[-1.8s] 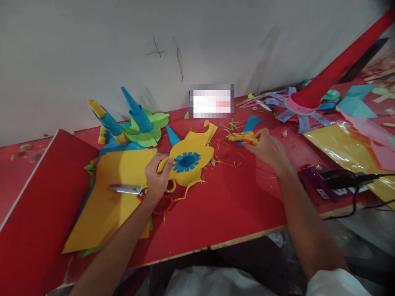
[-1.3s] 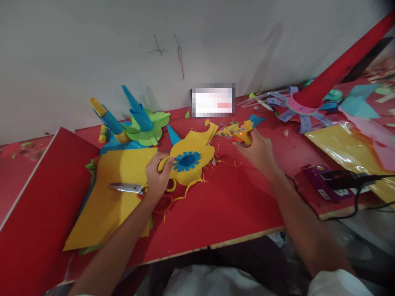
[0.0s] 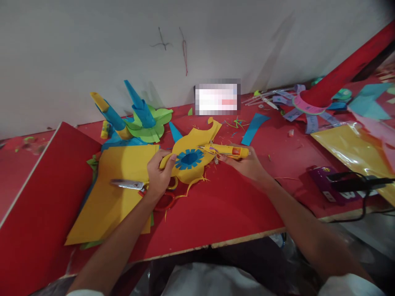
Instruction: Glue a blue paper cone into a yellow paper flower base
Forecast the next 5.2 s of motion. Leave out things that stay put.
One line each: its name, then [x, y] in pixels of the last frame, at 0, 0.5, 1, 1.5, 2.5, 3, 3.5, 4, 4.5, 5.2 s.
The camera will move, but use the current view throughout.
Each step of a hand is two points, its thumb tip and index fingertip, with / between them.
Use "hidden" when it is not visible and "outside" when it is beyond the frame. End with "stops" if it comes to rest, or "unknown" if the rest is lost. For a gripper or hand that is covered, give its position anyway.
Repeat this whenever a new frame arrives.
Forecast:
right hand: [218, 158]/[219, 156] [221, 157]/[223, 156] [221, 157]/[228, 158] [222, 156]/[232, 157] [221, 157]/[228, 159] [222, 159]/[232, 161] [219, 157]/[230, 159] stops

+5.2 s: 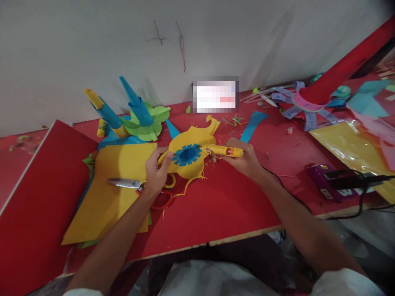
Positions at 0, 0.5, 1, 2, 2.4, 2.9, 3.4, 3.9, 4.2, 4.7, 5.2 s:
yellow hot glue gun: [224, 151] [229, 150] [224, 152] [228, 155] [226, 153] [225, 152] [226, 151] [226, 151] [226, 151] [232, 151] [226, 151]
right hand: [217, 154]/[227, 156] [223, 153]/[235, 155] [219, 155]/[229, 157] [222, 158]/[233, 160] [220, 156]/[230, 157] [220, 155]/[230, 156] [222, 154]/[235, 156] [222, 155]/[235, 156] [223, 155]/[235, 156] [228, 154]/[241, 155] [225, 155]/[236, 156]

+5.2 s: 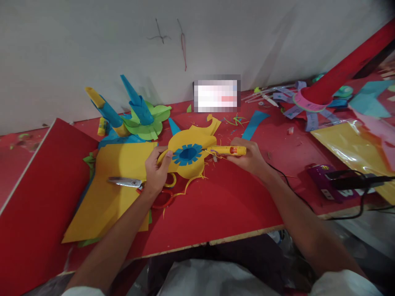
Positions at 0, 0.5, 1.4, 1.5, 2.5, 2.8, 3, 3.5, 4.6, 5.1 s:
yellow hot glue gun: [227, 150] [223, 154] [223, 154] [223, 154] [223, 155] [222, 154] [221, 155] [222, 154] [217, 157] [218, 156]
right hand: [226, 154]/[237, 155] [223, 157]/[233, 159] [222, 158]/[232, 158] [222, 158]/[232, 159] [222, 159]/[232, 159] [222, 158]/[230, 159] [220, 158]/[229, 159] [221, 157]/[228, 158] [218, 160]/[223, 160] [217, 159]/[225, 160]

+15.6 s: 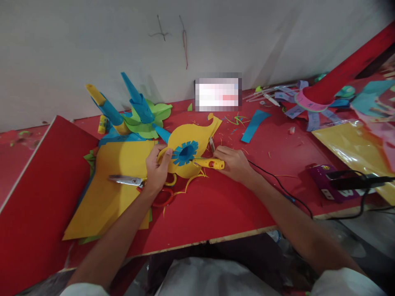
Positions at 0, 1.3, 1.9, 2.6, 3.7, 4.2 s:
yellow hot glue gun: [209, 164] [205, 171] [216, 164] [231, 155] [229, 153] [225, 153]
left hand: [171, 149]/[170, 152] [176, 151]/[175, 151] [184, 162]/[179, 147] [181, 131]/[179, 120] [174, 152]/[173, 152] [174, 153]/[174, 152]
right hand: [212, 163]/[216, 163] [206, 167]/[208, 169] [216, 160]/[217, 163] [214, 157]/[215, 154] [220, 151]/[221, 152] [220, 153]/[218, 153]

